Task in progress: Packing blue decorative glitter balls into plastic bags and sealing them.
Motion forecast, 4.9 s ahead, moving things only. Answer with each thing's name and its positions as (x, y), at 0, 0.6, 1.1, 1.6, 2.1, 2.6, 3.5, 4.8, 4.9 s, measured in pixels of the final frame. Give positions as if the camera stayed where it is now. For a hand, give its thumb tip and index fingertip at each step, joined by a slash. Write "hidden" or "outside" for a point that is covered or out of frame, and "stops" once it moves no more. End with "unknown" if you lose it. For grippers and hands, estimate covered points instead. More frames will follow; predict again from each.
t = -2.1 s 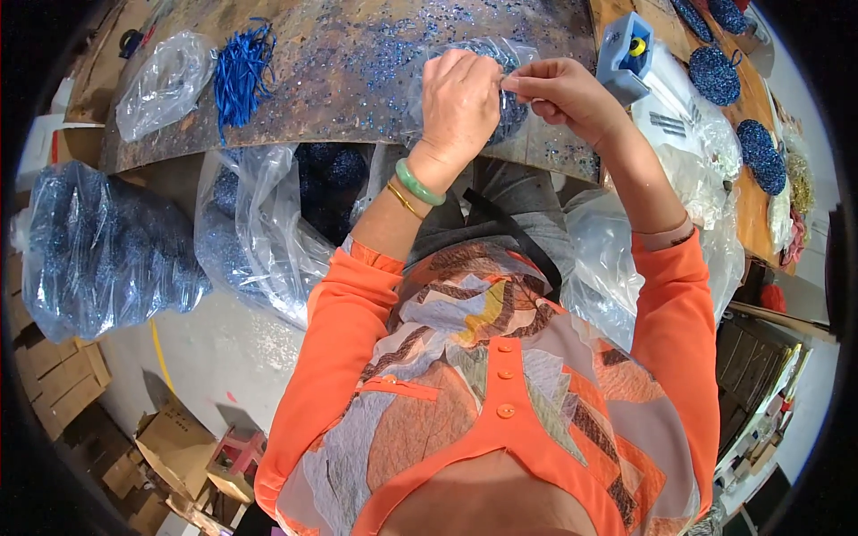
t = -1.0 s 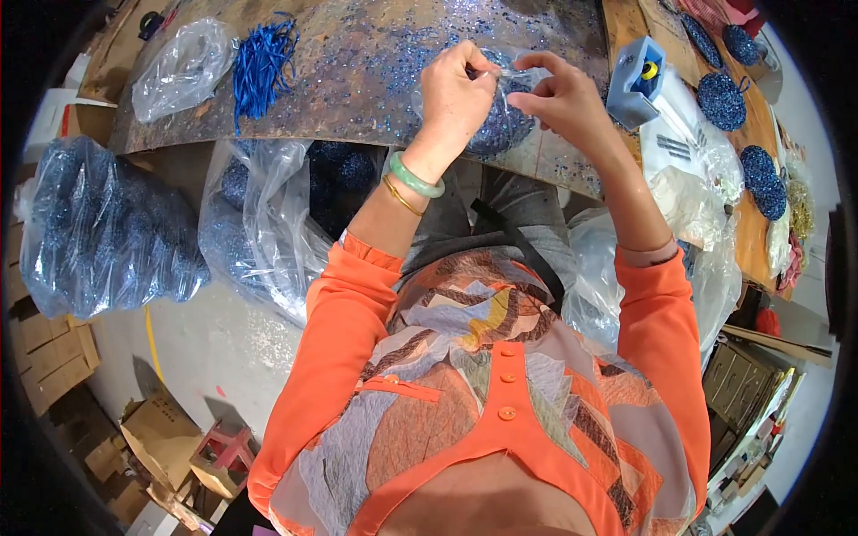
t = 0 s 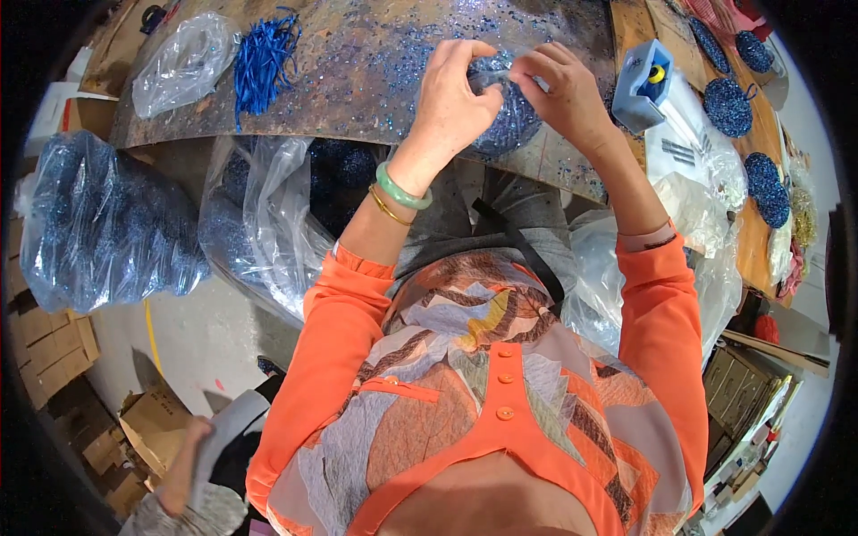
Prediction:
blue glitter ball in clear bag: (495, 107) (483, 103) (667, 123) (717, 320) (663, 278) (680, 276) stops
left hand: (493, 83)/(486, 57) (447, 122)/(402, 78) (414, 121)/(404, 95) (516, 197)/(526, 183) (495, 206)/(505, 191) (487, 175)/(492, 164) (385, 107)/(383, 93) (400, 125)/(401, 112) (401, 124)/(403, 110)
right hand: (519, 76)/(519, 62) (504, 74)/(505, 63) (729, 97)/(733, 91) (756, 311)/(755, 308) (692, 298)/(701, 300) (734, 211)/(739, 210) outside outside outside

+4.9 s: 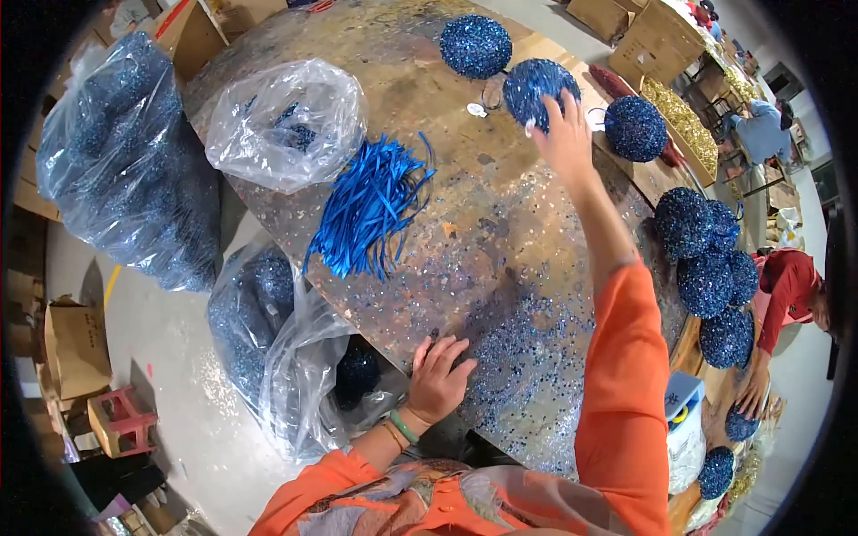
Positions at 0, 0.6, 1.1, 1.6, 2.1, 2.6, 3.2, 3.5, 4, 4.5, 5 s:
blue glitter ball: (540, 94) (562, 207) (564, 305) (581, 373) (590, 370) stops
clear plastic bag: hidden hidden hidden hidden hidden hidden (669, 449) (668, 443) (667, 440) (672, 462) (613, 520)
left hand: (462, 371)/(473, 363) (477, 324)/(467, 294) (523, 306)/(517, 268) (502, 376)/(498, 329) (372, 393)/(378, 388) (391, 307)/(395, 297) (407, 285)/(410, 272) (404, 286)/(407, 272) (403, 286)/(406, 272) (400, 286)/(403, 273) outside/(602, 491)
right hand: (535, 134)/(550, 97) (619, 204)/(617, 194) (595, 296)/(604, 277) (600, 374)/(629, 349) (593, 421)/(610, 408) (585, 457)/(593, 452) (637, 453)/(646, 453) (633, 447)/(638, 452) (642, 446)/(644, 448) (685, 490)/(679, 491) (636, 530)/(633, 529)

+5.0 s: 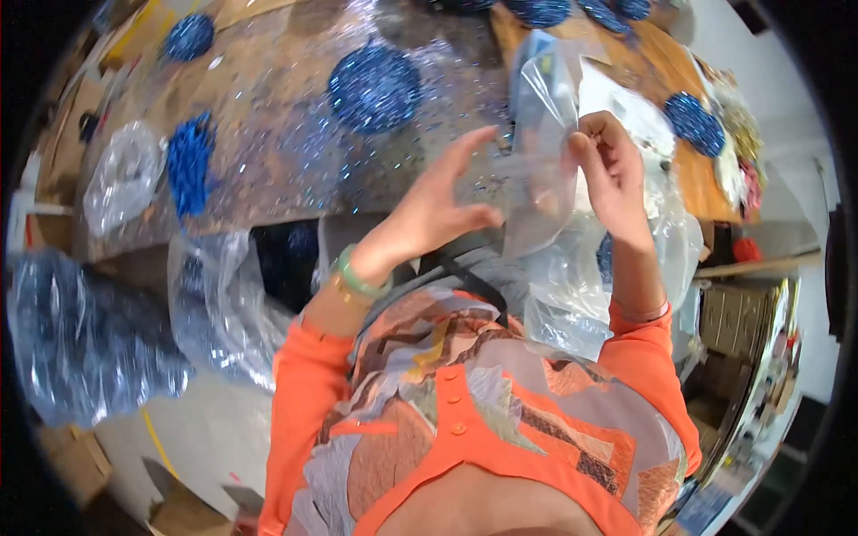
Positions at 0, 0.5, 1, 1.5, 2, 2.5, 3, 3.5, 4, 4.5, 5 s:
clear plastic bag: (542, 154) (437, 179) (416, 170) (427, 174) (446, 181) (445, 192) (445, 192) (454, 201) (410, 204) (464, 204) (410, 156)
left hand: (501, 215)/(485, 138) (418, 126)/(418, 133) (342, 87)/(346, 97) (353, 124)/(358, 138) (292, 152)/(280, 131) (428, 137)/(442, 104) (432, 147)/(416, 149) (397, 230)/(398, 217) (408, 163)/(419, 160) (415, 230)/(427, 224) (330, 119)/(351, 107)
right hand: (576, 135)/(577, 141) (495, 141)/(495, 137) (464, 214)/(480, 120) (510, 136)/(493, 127) (525, 129)/(493, 112) (471, 126)/(438, 86) (479, 96)/(472, 91) (511, 80)/(501, 87) (427, 130)/(403, 120) (526, 95)/(504, 95) (450, 95)/(441, 105)

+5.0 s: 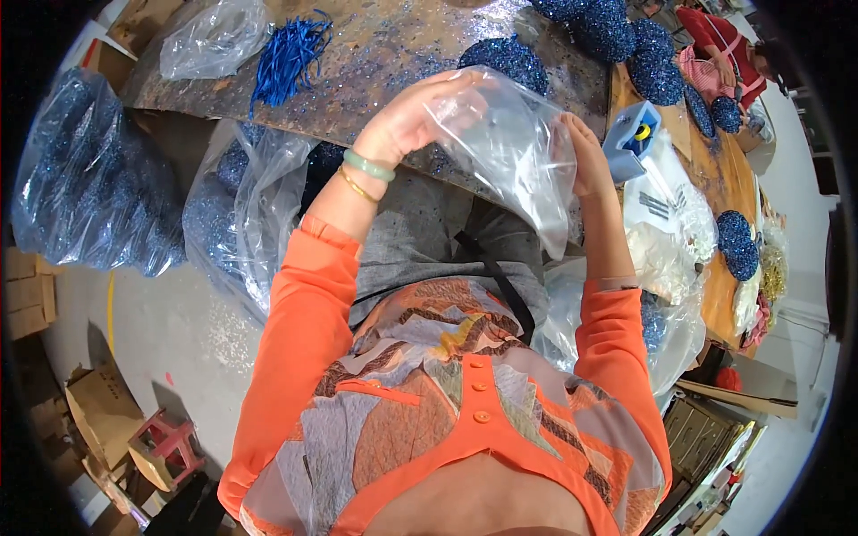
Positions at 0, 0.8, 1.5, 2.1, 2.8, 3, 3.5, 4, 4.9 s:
blue glitter ball: (503, 75) (503, 75) (519, 82) (532, 125) (539, 158) (540, 159) (534, 157) (516, 152) (517, 166)
clear plastic bag: (509, 150) (511, 110) (512, 108) (525, 146) (529, 172) (526, 180) (517, 186) (503, 180) (505, 188)
left hand: (464, 81)/(483, 82) (478, 56)/(474, 59) (471, 55)/(466, 62) (481, 87)/(479, 89) (481, 107)/(478, 110) (482, 118)/(480, 119) (486, 125)/(486, 126) (473, 114)/(469, 114) (475, 117)/(471, 117)
right hand: (563, 117)/(551, 121) (549, 86)/(549, 85) (562, 83)/(558, 84) (577, 108)/(575, 108) (585, 132)/(584, 134) (588, 132)/(588, 136) (579, 146)/(580, 150) (563, 153)/(567, 155) (576, 156)/(573, 153)

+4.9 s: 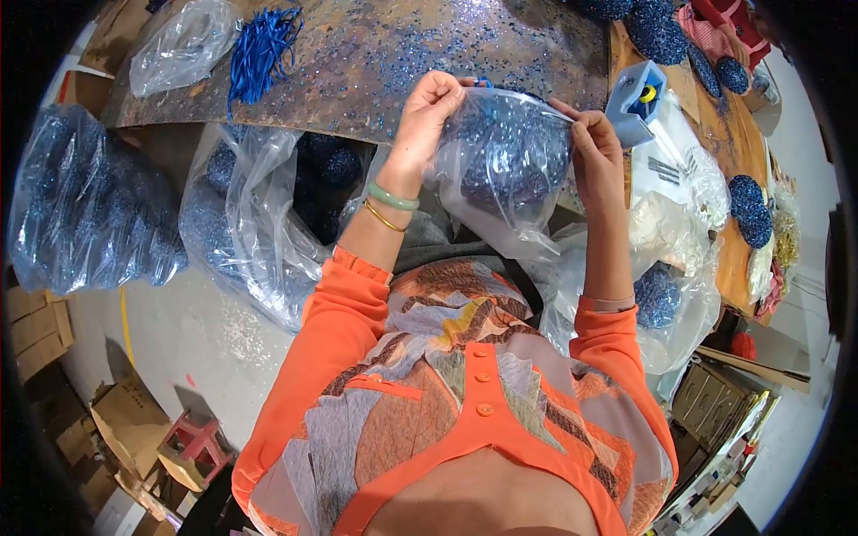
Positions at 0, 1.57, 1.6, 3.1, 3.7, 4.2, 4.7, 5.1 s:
blue glitter ball: (507, 150) (514, 70) (523, 66) (481, 113) (502, 118) stops
clear plastic bag: (503, 163) (525, 77) (528, 73) (490, 104) (508, 109) stops
left hand: (463, 89)/(459, 90) (459, 15)/(459, 11) (460, 16)/(461, 10) (435, 78)/(437, 68) (485, 63)/(480, 33) (514, 48)/(520, 41) (521, 44)/(520, 43) (523, 56)/(528, 55)
right hand: (578, 124)/(574, 122) (630, 55)/(633, 49) (622, 48)/(624, 42) (576, 113)/(574, 103) (594, 97)/(604, 87) (568, 121)/(558, 90) (546, 101)/(552, 90) (535, 71)/(539, 62)

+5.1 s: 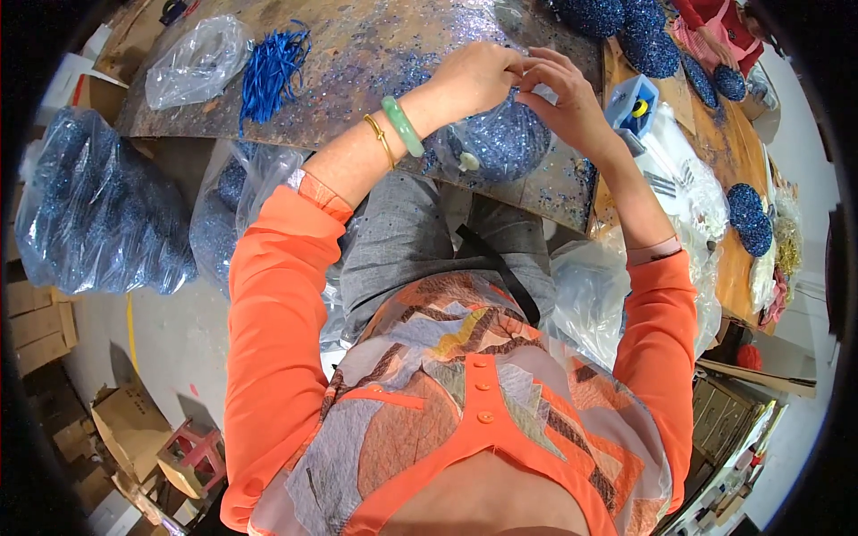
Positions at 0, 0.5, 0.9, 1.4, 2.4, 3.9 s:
clear plastic bag: (496, 129) (505, 129) (504, 133) (510, 121) stops
left hand: (513, 78)/(518, 76) (516, 104)/(509, 82) (498, 95)/(498, 96) stops
right hand: (524, 91)/(527, 82) (518, 94)/(527, 87) (527, 109)/(534, 92) (636, 128)/(631, 140) (635, 149)/(634, 164) (619, 140)/(617, 148)

